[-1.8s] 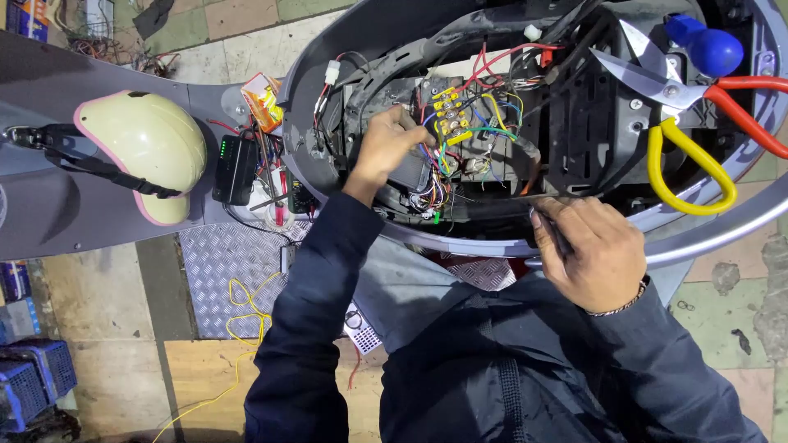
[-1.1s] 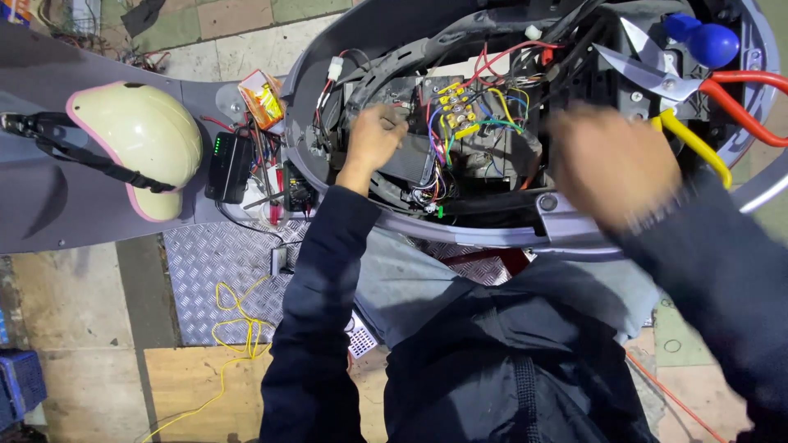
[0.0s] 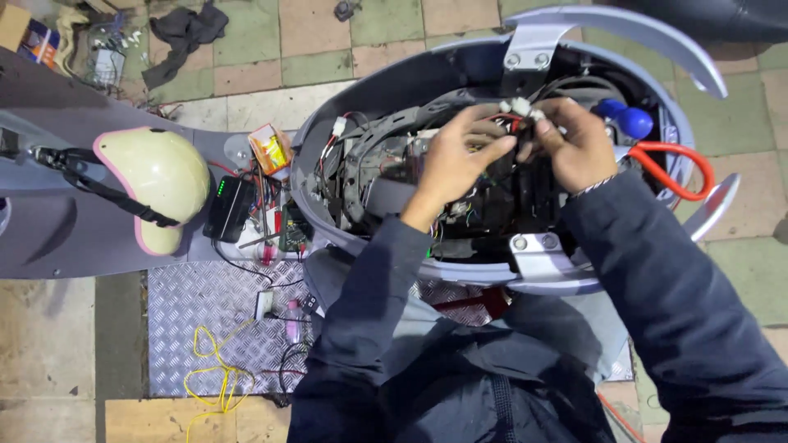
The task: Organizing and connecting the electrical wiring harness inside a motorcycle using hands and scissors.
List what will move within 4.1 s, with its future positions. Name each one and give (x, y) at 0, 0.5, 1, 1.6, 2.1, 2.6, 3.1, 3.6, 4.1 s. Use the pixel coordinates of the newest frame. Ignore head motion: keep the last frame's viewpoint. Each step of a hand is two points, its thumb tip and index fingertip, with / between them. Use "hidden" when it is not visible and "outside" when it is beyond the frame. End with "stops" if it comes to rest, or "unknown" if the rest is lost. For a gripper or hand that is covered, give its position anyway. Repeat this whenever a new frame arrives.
grey controller with multicolored wires and yellow terminal block: (421, 182) (421, 182) (421, 182) (421, 182) (421, 182) (426, 195) (460, 153) (447, 141) (446, 165)
white plug connector with cable: (522, 108) (525, 121) (524, 127) (533, 144) (538, 162) (537, 167) (552, 151) (562, 137) (524, 159)
left hand: (512, 143)/(498, 108) (518, 122)/(515, 108) (517, 112)/(513, 116) (470, 111)/(473, 110) (400, 147)/(400, 146) (388, 232)/(411, 178) (443, 198)/(451, 123) (430, 182)/(449, 125) (412, 204)/(419, 178)
right hand: (538, 121)/(529, 110) (529, 136)/(528, 108) (524, 141)/(528, 124) (532, 153)/(533, 139) (538, 168)/(539, 153) (535, 172)/(542, 154) (550, 160)/(556, 147) (556, 147)/(569, 140) (528, 165)/(525, 153)

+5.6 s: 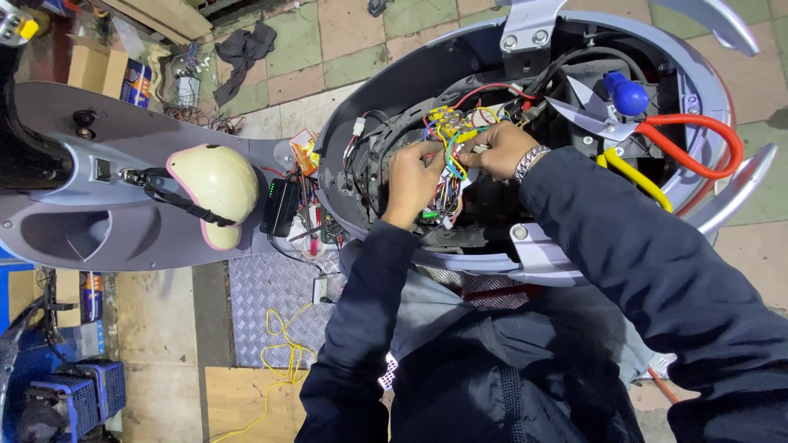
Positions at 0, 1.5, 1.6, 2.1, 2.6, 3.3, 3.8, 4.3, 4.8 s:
grey controller with multicolored wires and yellow terminal block: (451, 160) (447, 162) (447, 162) (443, 153) (431, 93) (428, 92) (433, 95) (436, 77) (431, 94)
white plug connector with cable: (480, 148) (489, 154) (494, 158) (491, 137) (487, 90) (478, 83) (481, 89) (472, 98) (465, 97)
left hand: (446, 151)/(446, 147) (444, 155)/(438, 143) (443, 154)/(439, 143) (453, 198)/(417, 142) (411, 114)/(419, 75) (422, 119)/(414, 80) (425, 85)/(417, 59) (460, 73)/(460, 71) (407, 64)/(405, 72)
right hand: (461, 159)/(462, 157) (469, 165)/(470, 159) (474, 167)/(473, 161) (458, 141)/(463, 138) (467, 89)/(472, 81) (446, 87)/(454, 81) (458, 88)/(464, 81) (451, 96)/(453, 83) (442, 102)/(444, 95)

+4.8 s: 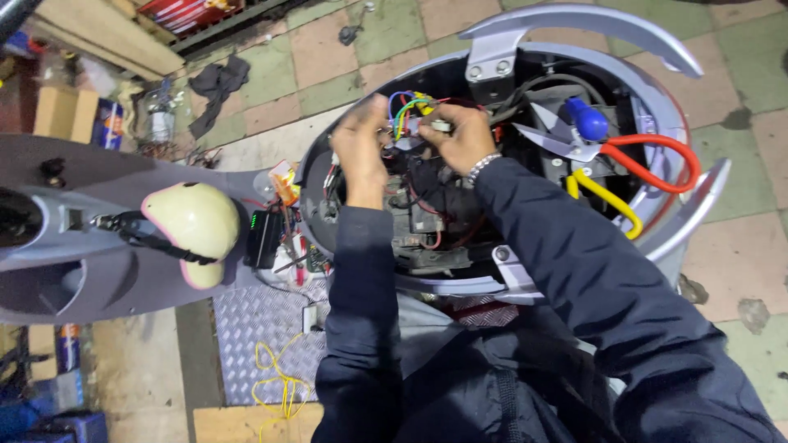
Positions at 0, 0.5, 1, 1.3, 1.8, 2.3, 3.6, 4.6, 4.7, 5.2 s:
left hand: (380, 99)/(379, 105) (411, 126)/(411, 124) (407, 130)/(404, 133) (403, 129)/(404, 136) (389, 120)/(402, 154) (399, 136)/(401, 143) (381, 136)/(405, 167) (403, 164)/(404, 164) (404, 179)/(406, 166) (405, 166)/(404, 167)
right hand: (418, 131)/(418, 124) (419, 130)/(420, 121) (416, 131)/(415, 126) (416, 137)/(417, 130) (413, 140)/(413, 135) (411, 142)/(413, 137) (408, 152)/(411, 146) stops

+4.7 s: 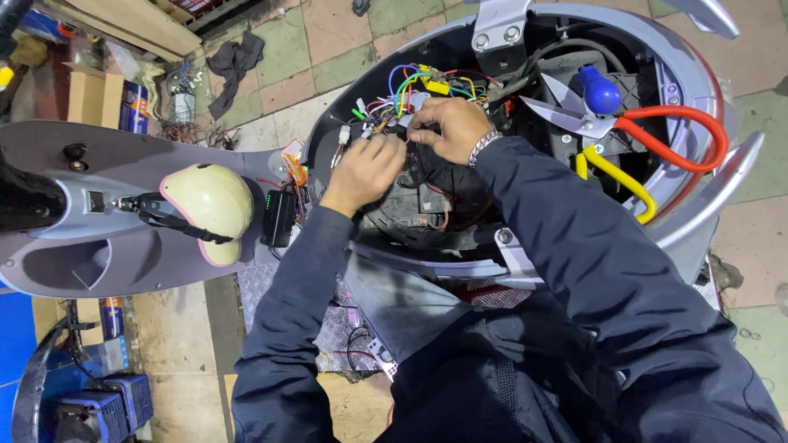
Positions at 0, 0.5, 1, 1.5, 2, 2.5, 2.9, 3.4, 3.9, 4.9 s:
left hand: (402, 159)/(405, 145) (406, 145)/(404, 146) (406, 149)/(403, 150) (410, 156)/(407, 151) (411, 155)/(414, 157) (409, 153)/(410, 155) (412, 154)/(411, 159) (403, 152)/(402, 153) (387, 150)/(377, 138) (415, 118)/(411, 116)
right hand: (410, 135)/(412, 130) (409, 135)/(412, 130) (409, 141)/(411, 133) (415, 147)/(414, 139) (415, 149)/(414, 140) (416, 148)/(413, 140) (416, 148)/(411, 135) (413, 144)/(409, 138) (415, 137)/(418, 133) (426, 129)/(417, 111)

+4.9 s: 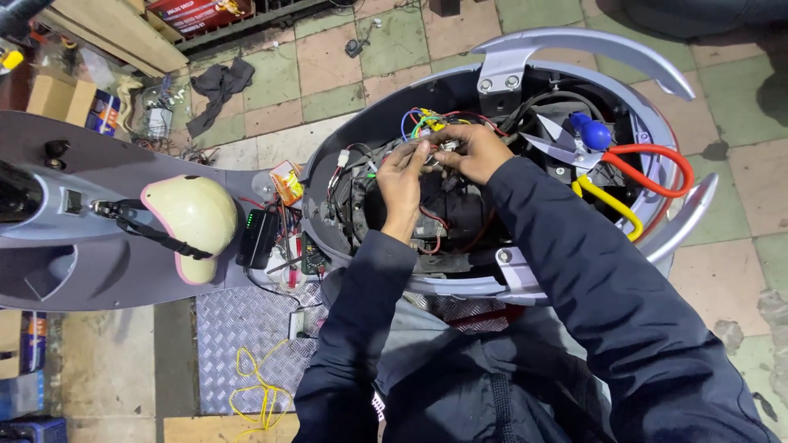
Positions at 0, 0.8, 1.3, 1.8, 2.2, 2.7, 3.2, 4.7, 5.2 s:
white plug connector with cable: (446, 146) (450, 156) (456, 160) (456, 150) (461, 148) (458, 152) (461, 149) (466, 147) (462, 152)
right hand: (434, 155)/(427, 138) (427, 141)/(441, 164) (462, 158)/(462, 153) (463, 150)/(461, 146) (467, 144)/(458, 146) (463, 149)/(458, 145) (467, 148)/(466, 141) (462, 153)/(468, 142) (467, 143)/(465, 148)

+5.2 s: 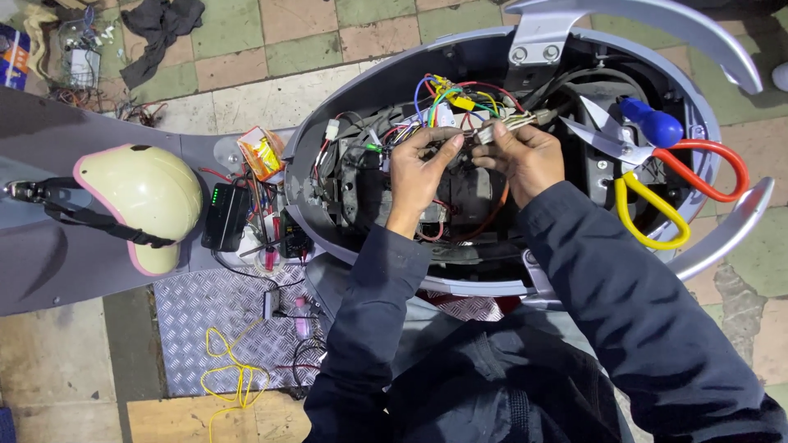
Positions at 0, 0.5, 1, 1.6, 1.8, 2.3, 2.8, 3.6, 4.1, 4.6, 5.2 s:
grey controller with multicolored wires and yellow terminal block: (441, 116) (435, 116) (436, 117) (435, 119) (434, 119) (433, 126) (431, 127) (433, 126) (434, 131) (430, 124) (428, 139)
white plug connector with cable: (486, 134) (486, 134) (484, 135) (478, 142) (476, 143) (474, 151) hidden hidden hidden hidden (508, 147)
left hand: (461, 136)/(457, 129) (461, 136)/(458, 131) (460, 134)/(459, 129) (462, 145)/(462, 137) (461, 147)/(462, 142) (462, 161)/(463, 153) (459, 161)/(456, 152) (460, 167)/(460, 159) (451, 156)/(451, 144) (423, 130)/(421, 125) (391, 120)/(384, 107)
right hand: (494, 125)/(488, 129) (497, 118)/(493, 137) (494, 120)/(492, 140) (484, 147)/(484, 136) (475, 145)/(479, 149) (475, 168)/(483, 159) (474, 156)/(480, 161) (472, 169)/(474, 159) (472, 138)/(478, 138) (420, 139)/(420, 132) (411, 142)/(417, 142)

